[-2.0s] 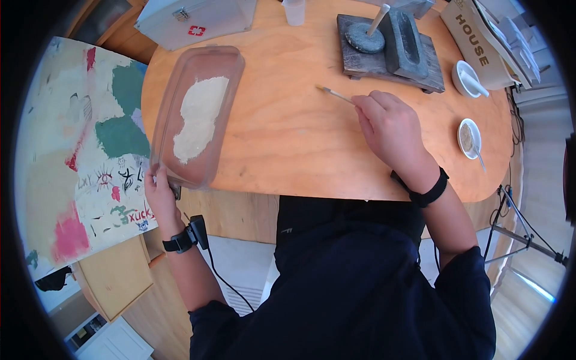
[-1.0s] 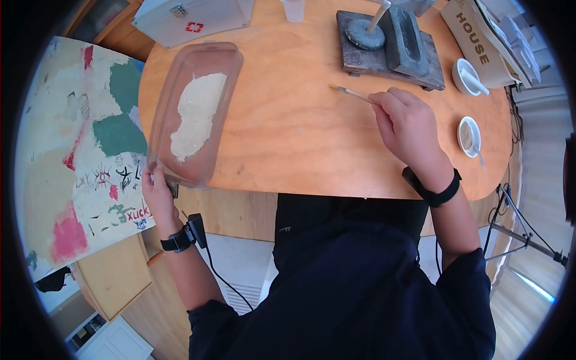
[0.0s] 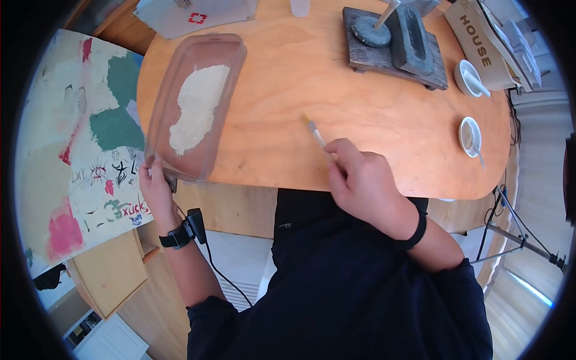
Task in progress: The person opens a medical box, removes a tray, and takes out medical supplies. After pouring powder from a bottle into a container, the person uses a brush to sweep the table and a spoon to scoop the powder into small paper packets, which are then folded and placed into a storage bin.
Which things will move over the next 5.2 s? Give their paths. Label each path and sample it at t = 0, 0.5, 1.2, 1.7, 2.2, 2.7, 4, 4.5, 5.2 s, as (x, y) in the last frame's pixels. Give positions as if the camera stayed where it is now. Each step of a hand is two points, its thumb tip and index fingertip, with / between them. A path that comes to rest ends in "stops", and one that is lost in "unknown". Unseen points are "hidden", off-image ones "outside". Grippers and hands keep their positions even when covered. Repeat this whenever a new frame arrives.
small wooden-handled brush: (322, 144) (331, 149) (316, 138) (321, 131) (333, 151) (377, 151) (389, 139) (394, 152) (384, 143)
right hand: (330, 166)/(331, 153) (340, 173)/(338, 165) (323, 158)/(322, 156) (332, 152)/(330, 150) (344, 173)/(345, 171) (376, 178)/(378, 176) (390, 159)/(389, 157) (401, 175)/(401, 164) (398, 157)/(395, 148)

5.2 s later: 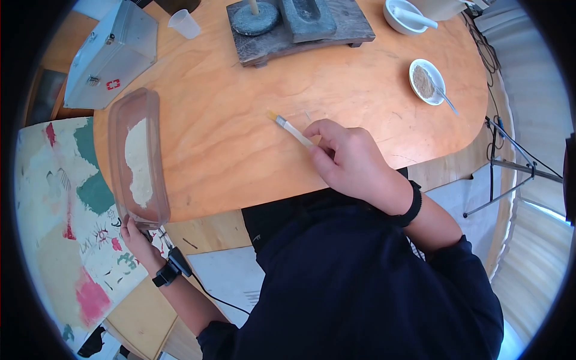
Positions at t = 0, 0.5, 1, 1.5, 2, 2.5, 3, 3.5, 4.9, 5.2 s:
small wooden-handled brush: (300, 136) (318, 142) (331, 130) (342, 122) (374, 117) (307, 86) (296, 93) (315, 83) (398, 74) (392, 71)
right hand: (321, 146)/(316, 136) (341, 156)/(336, 145) (348, 145)/(344, 136) (358, 139)/(354, 129) (384, 138)/(382, 129) (321, 96)/(320, 90) (308, 101)/(308, 97) (326, 93)/(327, 89) (413, 88)/(412, 86) (404, 87)/(405, 85)

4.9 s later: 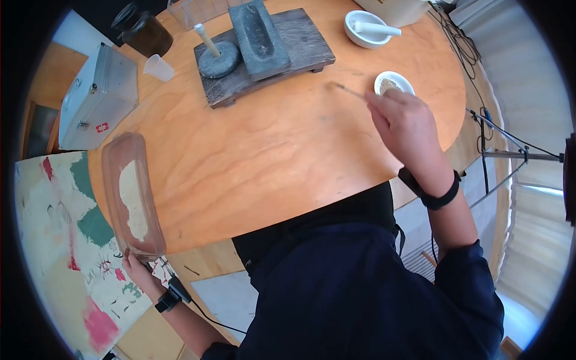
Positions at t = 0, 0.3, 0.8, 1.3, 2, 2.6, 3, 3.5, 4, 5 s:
small wooden-handled brush: (357, 95) (352, 92) (362, 110) (370, 102) (356, 93) (337, 102) (328, 101) (322, 132) (353, 126) (357, 135)
right hand: (374, 107)/(373, 104) (367, 106)/(368, 104) (380, 122)/(378, 117) (379, 120)/(378, 114) (373, 108)/(368, 100) (364, 112)/(354, 103) (356, 111)/(344, 103) (347, 144)/(340, 134) (373, 137)/(368, 128) (378, 148)/(375, 139)

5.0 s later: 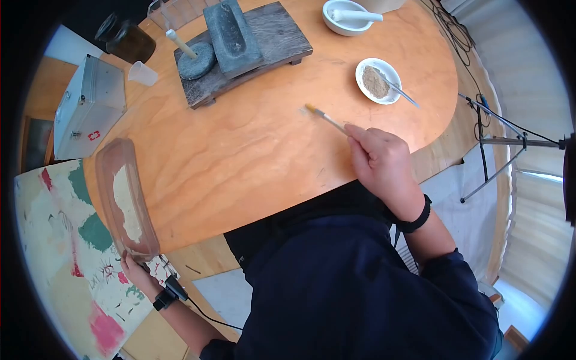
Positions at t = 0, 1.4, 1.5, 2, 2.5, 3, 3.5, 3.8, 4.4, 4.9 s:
translucent brown plastic tray: (124, 198) (127, 200) (115, 210) (185, 192) (187, 176) stops
small wooden-handled brush: (337, 125) (320, 140) (323, 140) (342, 143) (350, 152) (356, 138) (313, 151) (298, 164) (292, 169) (294, 169)
left hand: (126, 254)/(126, 248) (127, 261)/(123, 253) (124, 266)/(118, 257) (130, 243)/(124, 228) (134, 208)/(132, 192) (144, 216)/(141, 205) (313, 156)/(322, 163) (299, 167)/(309, 172) (295, 176)/(304, 176) (299, 179)/(305, 175)
right hand: (360, 138)/(356, 128) (346, 148)/(339, 140) (351, 150)/(344, 142) (369, 152)/(361, 144) (371, 161)/(368, 153) (372, 150)/(369, 143) (328, 174)/(336, 159) (417, 112)/(420, 114) (415, 104)/(416, 108) (417, 111)/(419, 117)

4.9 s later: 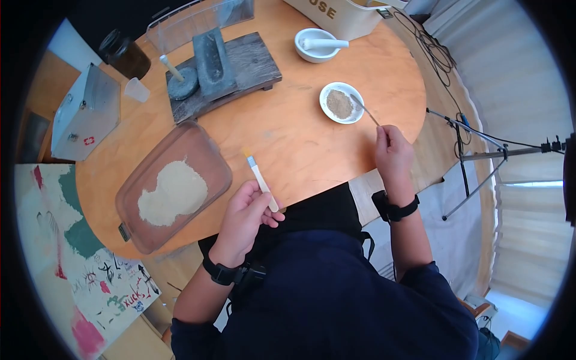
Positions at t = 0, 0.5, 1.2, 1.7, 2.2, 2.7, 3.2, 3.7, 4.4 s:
small wooden-handled brush: (261, 182) (278, 174) (273, 162) (278, 161) (302, 137) (297, 125) (299, 128) (294, 128) (291, 130)
small metal spoon: (368, 112) (296, 145) (262, 162) (271, 162) (263, 176) (263, 177) (263, 182) (250, 157) (244, 140)
left hand: (265, 190)/(271, 188) (281, 186)/(281, 176) (273, 171)/(278, 177) (281, 176)/(286, 178) (265, 191)/(268, 195) (255, 190)/(253, 190) (257, 186)/(254, 184) (240, 162)/(237, 165) (230, 145)/(228, 145)
right hand: (379, 127)/(381, 133) (319, 159)/(317, 170) (281, 179)/(287, 181) (285, 165)/(281, 175) (303, 142)/(302, 151) (310, 131)/(310, 129) stops

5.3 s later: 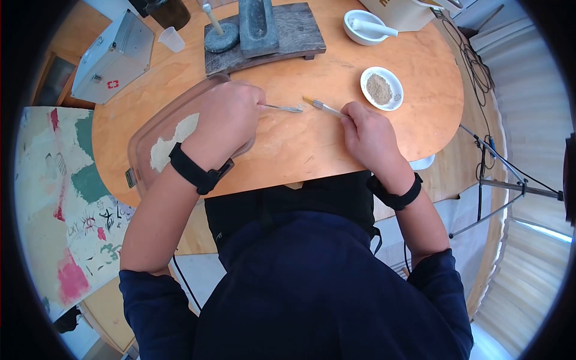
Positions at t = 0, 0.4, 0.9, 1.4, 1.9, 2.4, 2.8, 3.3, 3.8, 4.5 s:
small wooden-handled brush: (331, 111) (327, 107) (332, 115) (326, 121) (337, 118) (259, 131) (249, 138) (247, 139) (253, 132) (316, 106)
small metal spoon: (273, 107) (273, 109) (271, 109) (269, 109) (246, 103) (163, 149) (178, 161) (140, 186) (138, 182) (276, 149)
left hand: (260, 108)/(256, 106) (260, 109)/(256, 109) (258, 111)/(255, 108) (256, 113)/(254, 109) (228, 112)/(225, 104) (149, 159)/(150, 162) (162, 169)/(162, 174) (130, 193)/(132, 198) (130, 195)/(132, 198) (267, 159)/(265, 158)
right hand: (346, 119)/(347, 117) (342, 113)/(343, 112) (346, 124)/(346, 121) (340, 129)/(339, 129) (349, 128)/(348, 127) (281, 141)/(280, 137) (266, 146)/(268, 142) (265, 143)/(266, 141) (273, 138)/(273, 134) (338, 111)/(330, 106)

